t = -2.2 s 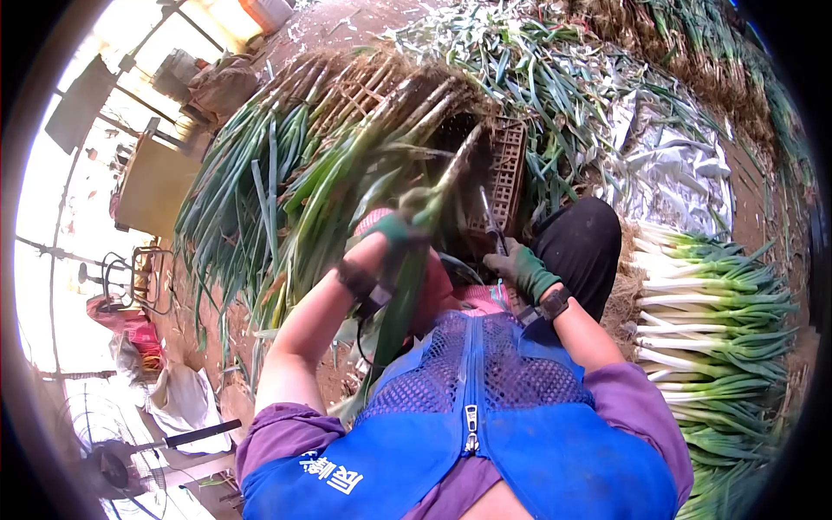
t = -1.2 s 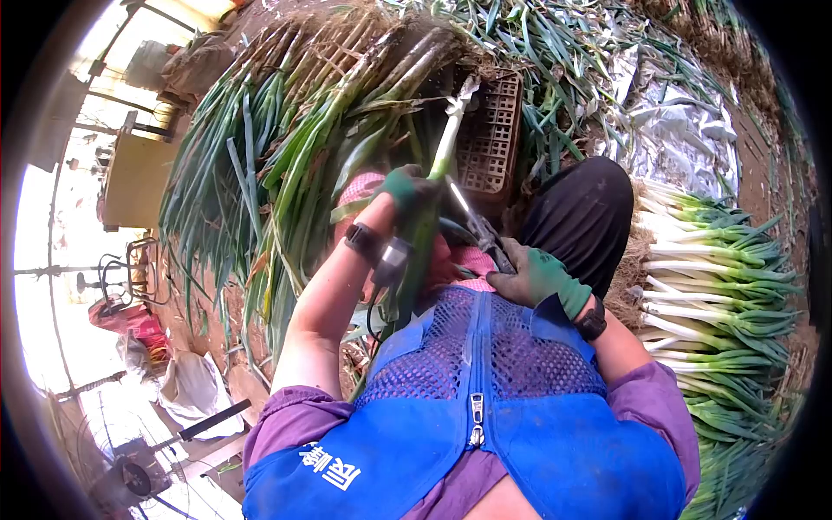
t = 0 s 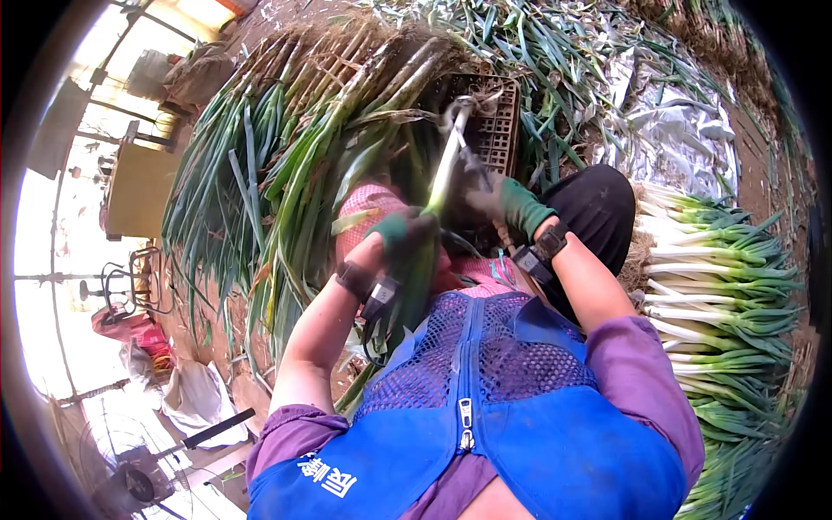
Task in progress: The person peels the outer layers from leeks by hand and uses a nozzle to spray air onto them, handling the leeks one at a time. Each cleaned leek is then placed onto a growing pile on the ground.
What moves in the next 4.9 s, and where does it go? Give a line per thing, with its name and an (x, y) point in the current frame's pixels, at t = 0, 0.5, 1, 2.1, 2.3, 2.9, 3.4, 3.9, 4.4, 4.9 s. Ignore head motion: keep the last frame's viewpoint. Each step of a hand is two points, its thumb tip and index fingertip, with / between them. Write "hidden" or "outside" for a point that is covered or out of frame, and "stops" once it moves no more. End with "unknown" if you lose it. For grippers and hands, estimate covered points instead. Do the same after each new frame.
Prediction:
metal air nozzle: (482, 179) (490, 160) (483, 164) (494, 193) (493, 191) (469, 197) (486, 214) (469, 212) (479, 138) (481, 120)
long leek: (432, 212) (430, 225) (430, 229) (429, 218) stops
long leek: hidden hidden hidden (353, 148) (390, 155) (409, 153) (419, 161) (418, 163) (422, 166) (427, 168)
left hand: (435, 216)/(436, 224) (431, 237)/(429, 238) (433, 241)/(432, 243) (359, 163)/(345, 140) (400, 157)/(386, 148) (413, 163)/(411, 170) (409, 192)/(416, 183) (404, 189)/(416, 182) (408, 193)/(420, 188) (414, 201)/(423, 193)
right hand: (472, 199)/(487, 191) (484, 184)/(500, 179) (481, 188)/(497, 176) (488, 223)/(510, 204) (485, 217)/(501, 208) (475, 244)/(472, 218) (482, 252)/(489, 228) (467, 242)/(477, 226) (465, 155)/(485, 166) (467, 146)/(479, 145)

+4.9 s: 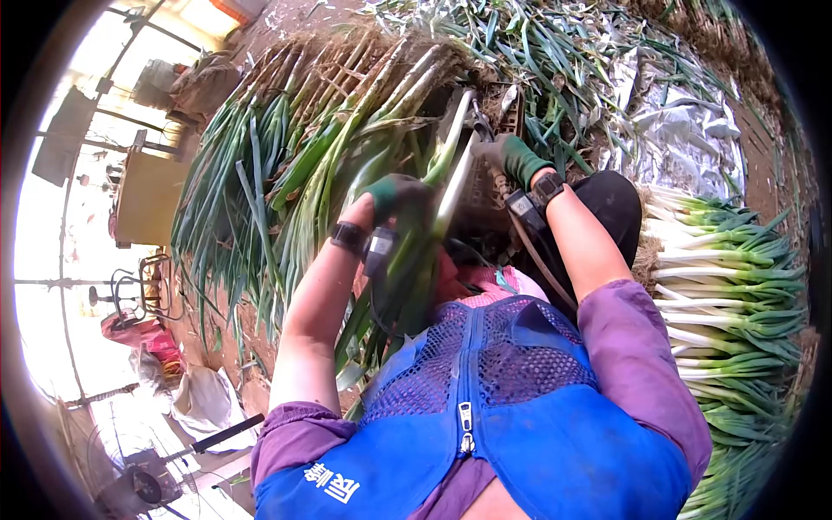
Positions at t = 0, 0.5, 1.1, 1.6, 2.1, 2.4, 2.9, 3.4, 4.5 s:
metal air nozzle: (484, 127) (480, 123) (496, 199) (498, 201) (501, 202) (494, 193) (490, 199) (491, 201) (440, 190)
long leek: (430, 178) (430, 177) (416, 174) (415, 155) stops
thick leafy leek: hidden hidden hidden hidden hidden (333, 148) (340, 144) (383, 156) (395, 168)
left hand: (418, 211)/(427, 203) (429, 190)/(426, 194) (414, 194)/(404, 186) (301, 55)/(315, 48) (340, 14)/(334, 15) (141, 149)/(124, 145) (341, 161)/(325, 152) (395, 175)/(369, 168) (402, 185)/(395, 176)
right hand: (470, 155)/(483, 153) (473, 148)/(486, 154) (490, 222)/(501, 221) (492, 229)/(502, 221) (495, 230)/(506, 220) (489, 223)/(494, 211) (485, 228)/(492, 209) (482, 224)/(493, 204) (440, 226)/(446, 208)

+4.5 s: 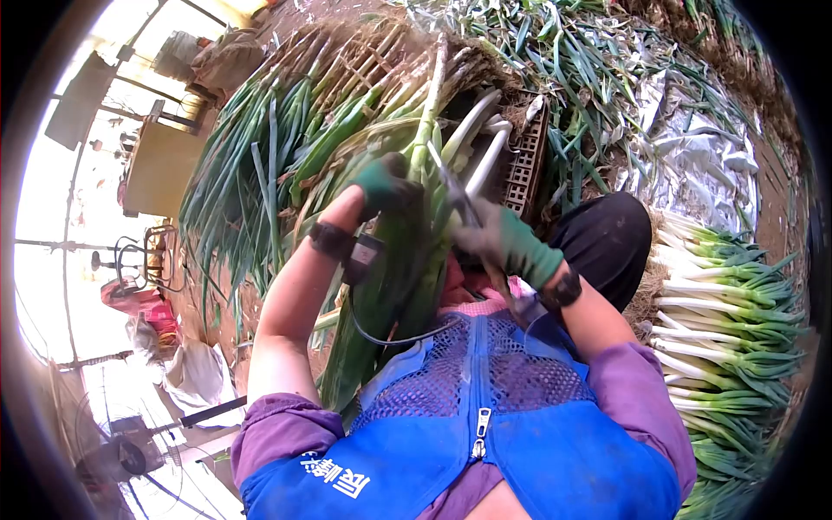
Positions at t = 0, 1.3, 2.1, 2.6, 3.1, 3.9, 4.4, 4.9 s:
metal air nozzle: (459, 199) (457, 202) (494, 188) (431, 222) (444, 165) (537, 123) (538, 174) (537, 188)
thick leafy leek: (416, 172) (412, 189) (380, 187) (375, 172) (411, 198) (377, 216) (430, 174) (433, 174)
left hand: (420, 187)/(413, 177) (416, 224)/(405, 177) (371, 216)/(383, 209) (348, 197)/(372, 180) (423, 218)/(422, 237) (369, 227)/(371, 228) (425, 188)/(427, 183) (434, 194)/(436, 191)
right hand: (455, 236)/(462, 216) (451, 246)/(468, 218) (484, 213)/(506, 203) (437, 266)/(438, 239) (429, 181)/(427, 185) (530, 153)/(541, 147) (525, 198)/(532, 190) (529, 211)/(527, 212)

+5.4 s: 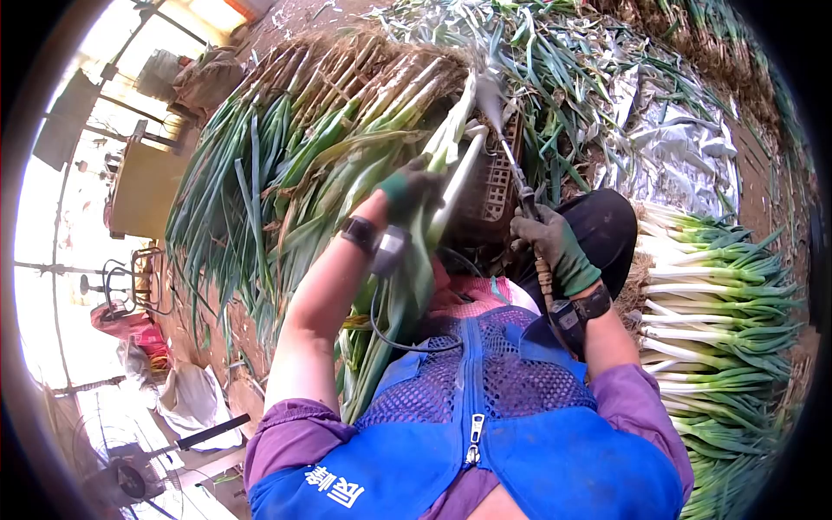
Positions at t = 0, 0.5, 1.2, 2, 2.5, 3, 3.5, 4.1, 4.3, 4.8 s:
metal air nozzle: (525, 195) (495, 206) (528, 160) (545, 131) (540, 128) (554, 139) stops
thick leafy leek: (432, 166) (454, 171) (449, 185) stops
left hand: (441, 183)/(443, 166) (468, 181)/(458, 169) (458, 197)/(447, 190) (458, 198)/(447, 198) (462, 202)/(449, 190) (461, 202)/(449, 198) stops
right hand: (516, 218)/(516, 219) (489, 237)/(493, 224) (519, 181)/(518, 180) (550, 147)/(531, 144) (544, 145)/(526, 146) (553, 145)/(536, 149) (554, 148)/(538, 154) (549, 154)/(544, 154) stops

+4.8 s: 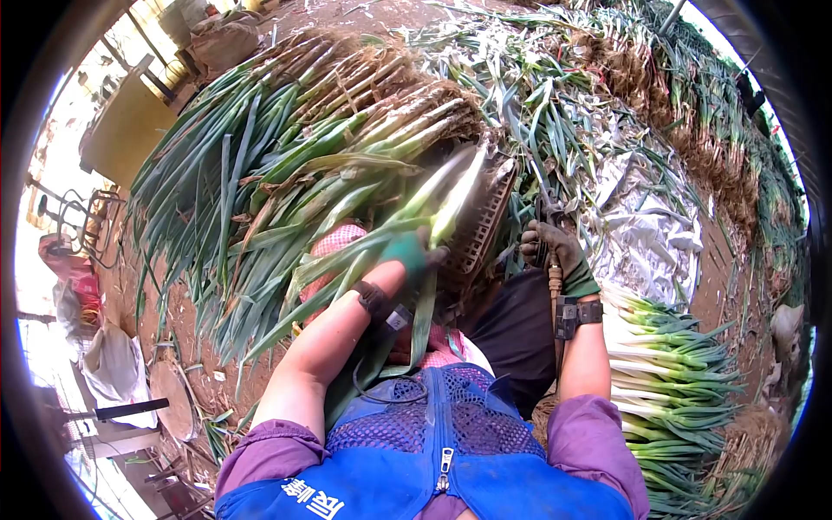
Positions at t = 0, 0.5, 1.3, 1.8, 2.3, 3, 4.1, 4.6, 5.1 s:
metal air nozzle: (547, 217) (495, 234) (488, 217) (490, 212) (487, 218) (458, 243) (482, 246) (452, 261) (525, 216)
thick leafy leek: (439, 227) (443, 221) (436, 252) (410, 243) (405, 270) (391, 311) (392, 295) stops
torn green leek leaf: hidden hidden hidden hidden hidden hidden (466, 94) (496, 208) (538, 150)
left hand: (443, 251)/(428, 242) (447, 241)/(433, 223) (440, 270)/(429, 253) (394, 256)/(403, 249) (400, 272)/(400, 291) (389, 337)/(374, 310) (435, 52)/(447, 50) (355, 180)/(339, 170) (453, 181)/(422, 142)
right hand: (542, 228)/(532, 226) (488, 266)/(490, 263) (476, 234)/(483, 239) (479, 232)/(486, 236) (475, 239)/(485, 241) (463, 271)/(471, 265) (471, 263)/(472, 268) (453, 291)/(454, 280) (518, 205)/(510, 215)

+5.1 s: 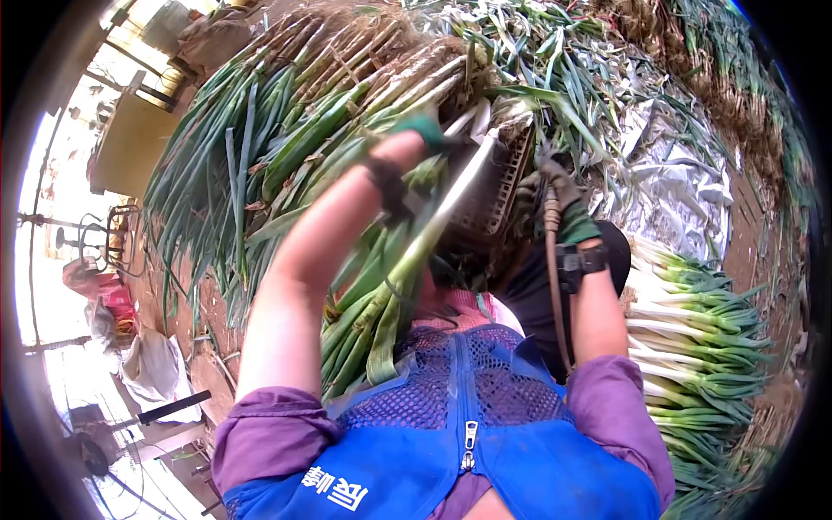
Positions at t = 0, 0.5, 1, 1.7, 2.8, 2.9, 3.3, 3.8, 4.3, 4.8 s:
metal air nozzle: (546, 172) (504, 209) hidden hidden (516, 266) stops
long leek: hidden hidden (415, 233) (403, 278) (368, 334) (372, 341) (348, 363) (359, 319) (368, 293) (409, 285)
long leek: (425, 181) (422, 184) (420, 195) (413, 219) (379, 237) (390, 242) (372, 280) (363, 240) (390, 245) (424, 261)
thick leafy leek: (410, 263) (433, 243) (437, 219) (437, 282) (428, 297) (438, 304) (397, 321) (387, 263) (413, 272) (445, 286)
bunch of peeled leek skins: hidden hidden hidden (546, 142) (496, 116) (501, 123) (601, 122) (673, 152) (549, 123) (577, 120)
left hand: (465, 140)/(428, 103) (435, 194)/(423, 199) (435, 213)/(416, 188) (419, 230)/(410, 188) (415, 256)/(421, 206) (424, 267)/(430, 216) (405, 312)/(408, 264) (398, 258)/(392, 227) (422, 261)/(406, 233) (439, 282)/(430, 245)
right hand: (537, 160)/(531, 171) (460, 202)/(459, 204) (451, 176)/(448, 169) (459, 171)/(449, 156) (468, 127)/(539, 64) (476, 104)/(512, 64) (630, 79)/(626, 74) (659, 138)/(661, 112) (546, 136)/(536, 114) (560, 129)/(549, 97)

